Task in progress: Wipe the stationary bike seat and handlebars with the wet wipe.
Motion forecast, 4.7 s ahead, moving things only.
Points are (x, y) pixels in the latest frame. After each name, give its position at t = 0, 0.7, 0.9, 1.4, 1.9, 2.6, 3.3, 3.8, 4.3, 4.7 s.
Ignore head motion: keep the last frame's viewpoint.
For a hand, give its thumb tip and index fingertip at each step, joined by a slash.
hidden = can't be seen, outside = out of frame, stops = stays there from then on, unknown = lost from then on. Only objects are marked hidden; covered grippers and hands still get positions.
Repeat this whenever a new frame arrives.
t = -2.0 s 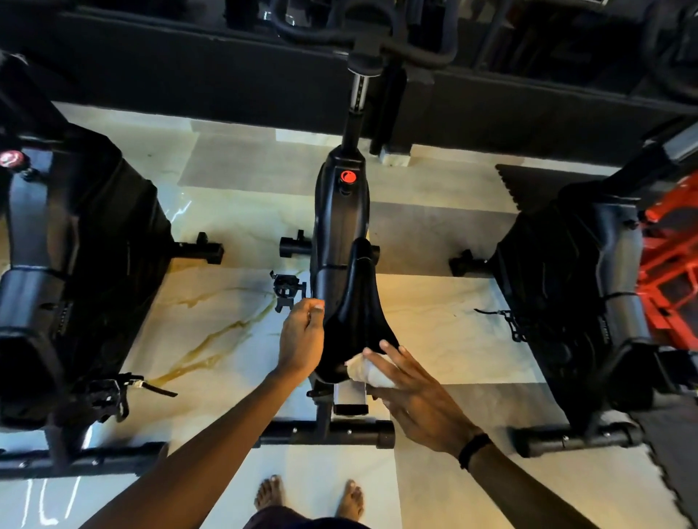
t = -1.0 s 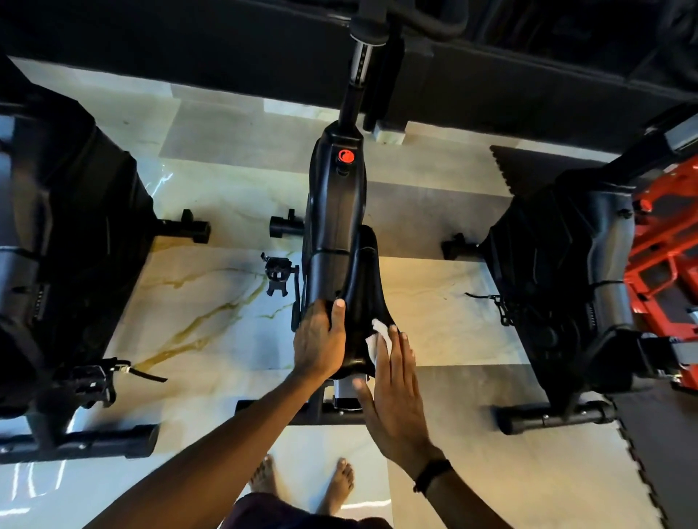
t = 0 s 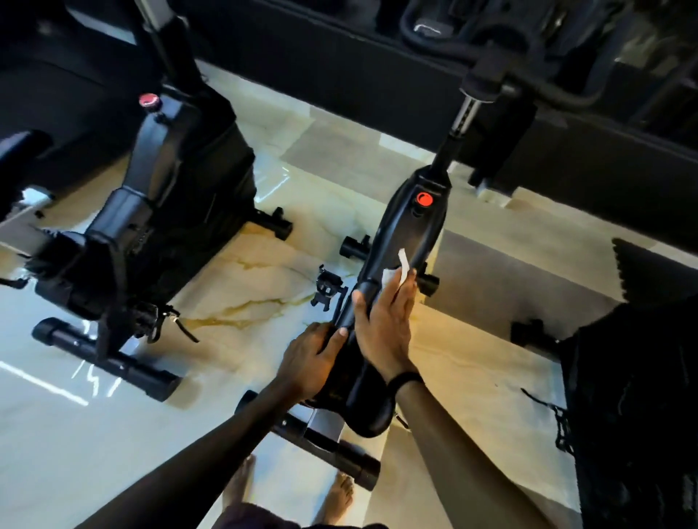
white wet wipe: (397, 270) (402, 260) (396, 284) (380, 349) (365, 299) (368, 365) (354, 382) (341, 390) (331, 354) (372, 387)
left hand: (344, 326)/(338, 342) (331, 327)/(335, 330) (328, 322)/(332, 316) (316, 317)/(321, 304) (314, 311)/(326, 308) (303, 314)/(319, 325) (293, 302)/(314, 315) (297, 299)/(320, 310) (291, 295)/(316, 307) (296, 304)/(322, 315)
right hand: (357, 292)/(397, 270) (357, 271)/(373, 300) (360, 269)/(384, 289) (318, 365)/(318, 329) (361, 314)/(372, 287) (351, 395)/(346, 383) (383, 355)/(376, 337) (360, 368)/(343, 356) (337, 350)/(336, 340) (399, 382)/(377, 366)

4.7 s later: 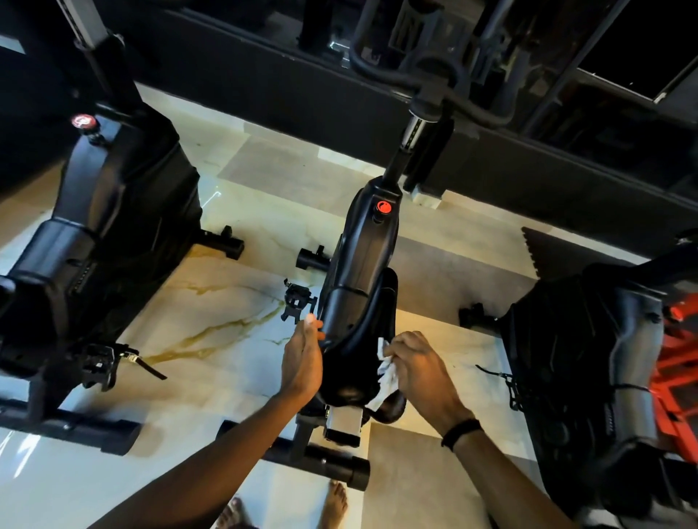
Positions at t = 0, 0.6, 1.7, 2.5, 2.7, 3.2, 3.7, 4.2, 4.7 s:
white wet wipe: (385, 377) (348, 404) (582, 353) (592, 228) (592, 179) (536, 144) (551, 38) (509, 69) (514, 65)
left hand: (309, 314)/(327, 322) (304, 325)/(324, 335) (575, 338)/(580, 337) (580, 216)/(581, 213) (586, 168)/(582, 171) (523, 129)/(525, 127) (516, 70)/(525, 64) (491, 82)/(501, 73) (496, 80)/(501, 75)
right hand: (408, 368)/(386, 358) (364, 414)/(345, 407) (589, 335)/(594, 330) (599, 216)/(592, 222) (594, 162)/(588, 165) (546, 132)/(540, 133) (541, 61)/(540, 46) (505, 55)/(507, 68) (504, 71)/(507, 78)

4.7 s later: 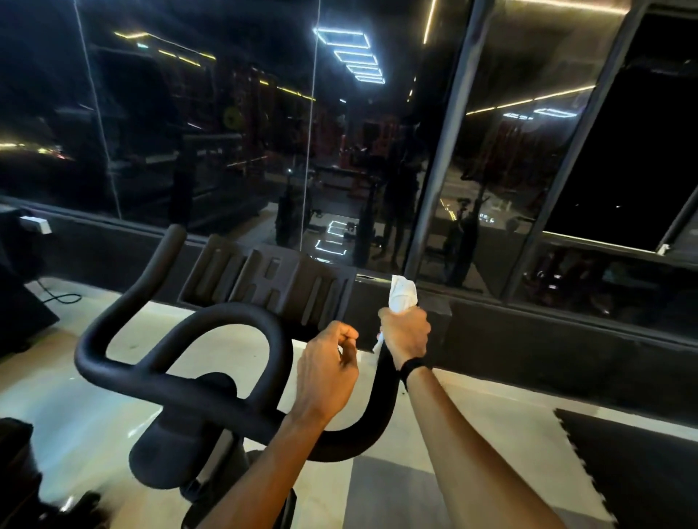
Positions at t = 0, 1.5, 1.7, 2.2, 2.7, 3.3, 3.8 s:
white wet wipe: (400, 297) (381, 312) (379, 321) (374, 346) (394, 347) hidden hidden
left hand: (351, 343)/(357, 335) (346, 342)/(350, 332) (340, 342)/(346, 331) (342, 346)/(347, 332) (341, 347)/(348, 333) (342, 343)/(349, 333) (258, 333)/(263, 323)
right hand: (382, 309)/(397, 313) (363, 341)/(372, 327) (342, 391)/(354, 402) (373, 351)/(375, 327) (382, 345)/(415, 329) (369, 407)/(388, 370) (307, 406)/(304, 393)

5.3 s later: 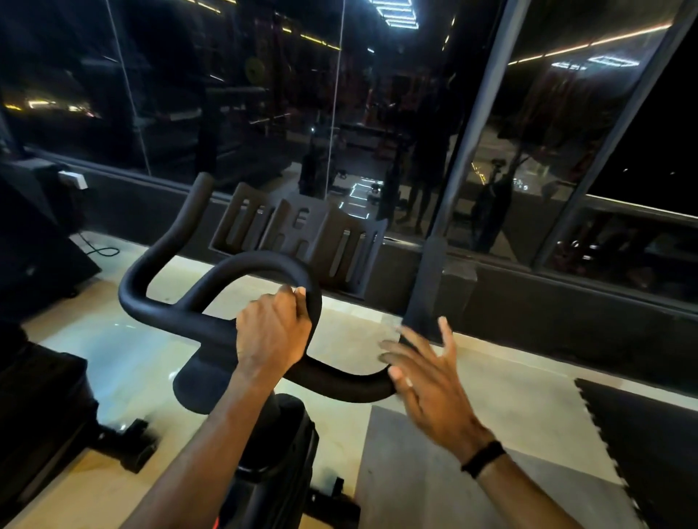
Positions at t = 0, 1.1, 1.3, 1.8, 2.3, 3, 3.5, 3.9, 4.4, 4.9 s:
white wet wipe: hidden (401, 348) (397, 343) (394, 352) (336, 384) outside hidden hidden hidden hidden
left hand: (299, 286)/(289, 305) (303, 287)/(292, 313) (303, 287)/(293, 312) (301, 287)/(294, 309) (304, 348)/(307, 325) outside unknown
right hand: (394, 358)/(378, 354) (383, 336)/(389, 353) (391, 325)/(384, 344) (403, 339)/(388, 321) (343, 372)/(308, 385) outside unknown

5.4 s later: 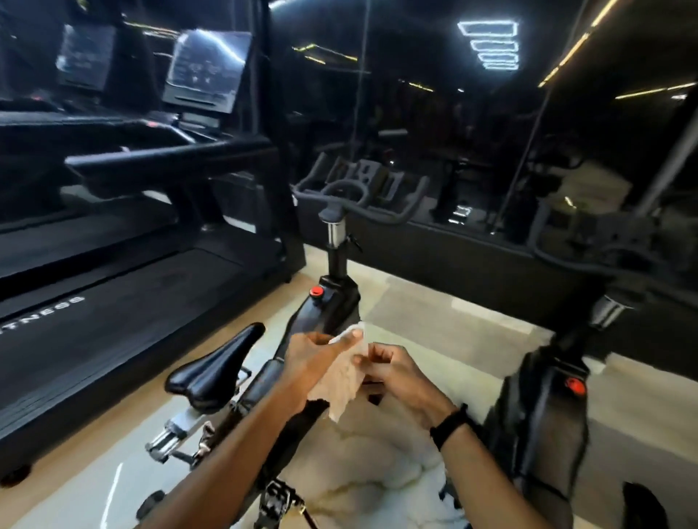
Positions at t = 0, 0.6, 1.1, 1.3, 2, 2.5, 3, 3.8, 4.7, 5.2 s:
white wet wipe: (342, 371) (428, 328) (493, 270) (507, 270) (505, 241) (550, 213) (535, 212) (541, 216) (532, 225) (534, 232)
left hand: (357, 331)/(346, 347) (431, 327)/(432, 314) (500, 265)/(506, 257) (489, 263)/(503, 259) (486, 229)/(499, 225) (520, 208)/(527, 205) (519, 201)/(524, 201) (522, 211)/(527, 212) (521, 208)/(524, 211) (517, 211)/(519, 213)
right hand: (353, 362)/(351, 364) (443, 321)/(441, 322) (506, 272)/(505, 271) (508, 274)/(512, 271) (526, 240)/(515, 233) (568, 207)/(564, 202) (542, 199)/(550, 191) (522, 216)/(544, 222) (516, 221)/(548, 223) (529, 229)/(545, 228)

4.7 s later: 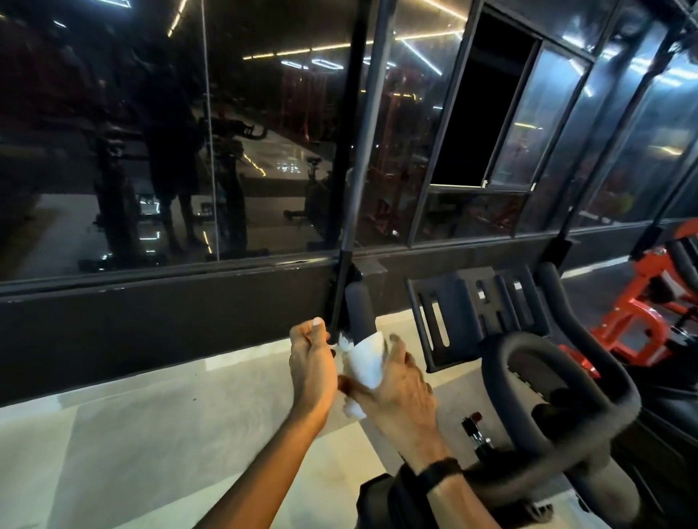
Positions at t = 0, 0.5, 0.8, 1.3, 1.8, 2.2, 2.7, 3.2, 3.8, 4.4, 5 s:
white wet wipe: (364, 363) (366, 368) (388, 403) (364, 364) (405, 413) (414, 438) hidden hidden hidden (583, 398) (559, 431)
left hand: (315, 318)/(323, 324) (312, 333)/(315, 332) (338, 353)/(341, 354) (305, 354)/(313, 354) (389, 399)/(370, 393) (396, 430)/(398, 449) (343, 444)/(360, 439) (461, 428)/(442, 394) (519, 381)/(505, 366) (512, 381)/(497, 380) (520, 381)/(505, 387)
right hand: (331, 374)/(382, 337) (357, 367)/(379, 348) (377, 419)/(406, 412) (349, 372)/(387, 348) (415, 457)/(419, 434) (421, 401)/(458, 340) (386, 446)/(407, 409) (510, 490)/(483, 443) (498, 503)/(493, 437) (611, 404)/(591, 378) (581, 431)/(540, 407)

